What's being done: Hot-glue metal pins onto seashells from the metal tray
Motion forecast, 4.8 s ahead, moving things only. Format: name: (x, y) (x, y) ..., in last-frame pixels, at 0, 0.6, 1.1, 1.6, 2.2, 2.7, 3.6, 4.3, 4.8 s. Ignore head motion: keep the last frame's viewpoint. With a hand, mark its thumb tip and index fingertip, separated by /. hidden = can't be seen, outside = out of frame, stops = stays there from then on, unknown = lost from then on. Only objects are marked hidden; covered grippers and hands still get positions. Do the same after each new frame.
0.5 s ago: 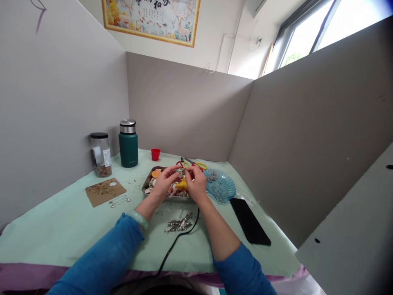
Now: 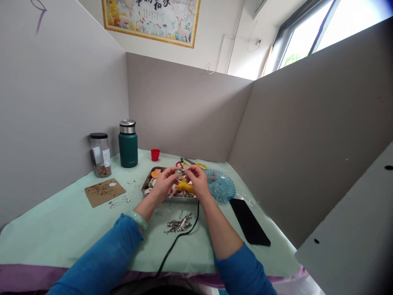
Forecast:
left hand: (180, 175)/(181, 170) (181, 172)/(178, 174) (180, 172)/(178, 175) (181, 173)/(180, 175) (182, 174)/(179, 176) (182, 174)/(180, 175) (181, 175)/(180, 175) (182, 174)/(178, 177) (174, 170)/(178, 167)
right hand: (187, 171)/(187, 170) (182, 174)/(182, 174) (182, 173)/(183, 174) (183, 173)/(182, 174) (183, 174)/(183, 176) (183, 174)/(183, 175) (183, 174)/(183, 175) (182, 175)/(182, 177) (186, 172)/(187, 173)

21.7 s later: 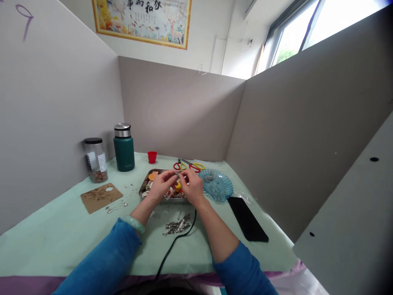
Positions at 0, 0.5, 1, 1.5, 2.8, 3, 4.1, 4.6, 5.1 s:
small seashell with metal pin: (178, 175) (179, 174) (179, 172) (179, 173) (176, 172) (165, 173) (160, 171) stops
yellow hot glue gun: (178, 186) (178, 186) (178, 186) (178, 186) (178, 186) (180, 186) (187, 163) (183, 168) (177, 175)
left hand: (179, 176)/(179, 173) (180, 177)/(179, 176) (178, 177)/(179, 173) (177, 176)/(179, 175) (174, 174)/(172, 174) (166, 169)/(163, 170) (157, 169)/(157, 168) stops
right hand: (181, 176)/(180, 177) (182, 175)/(180, 176) (182, 175)/(179, 175) (182, 175)/(178, 174) (181, 176)/(179, 173) (179, 183)/(183, 181) (188, 169)/(188, 172) (178, 177)/(176, 175) (171, 184)/(172, 187)

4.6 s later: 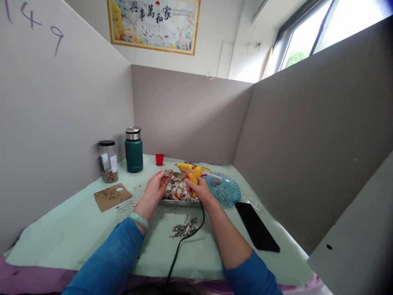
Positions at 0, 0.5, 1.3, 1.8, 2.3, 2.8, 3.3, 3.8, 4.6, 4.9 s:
small seashell with metal pin: (168, 173) (167, 173) (181, 179) (185, 180) (169, 172) stops
yellow hot glue gun: (191, 170) (184, 177) (197, 168) (197, 168) (191, 172) (188, 176) stops
left hand: (166, 170)/(165, 170) (164, 171)/(162, 171) (180, 178)/(177, 175) (186, 180)/(182, 180) (172, 168)/(168, 168) stops
right hand: (186, 179)/(184, 178) (178, 187)/(179, 189) (188, 177)/(190, 174) (186, 179)/(189, 174) (185, 180)/(183, 185) (182, 184)/(182, 185) stops

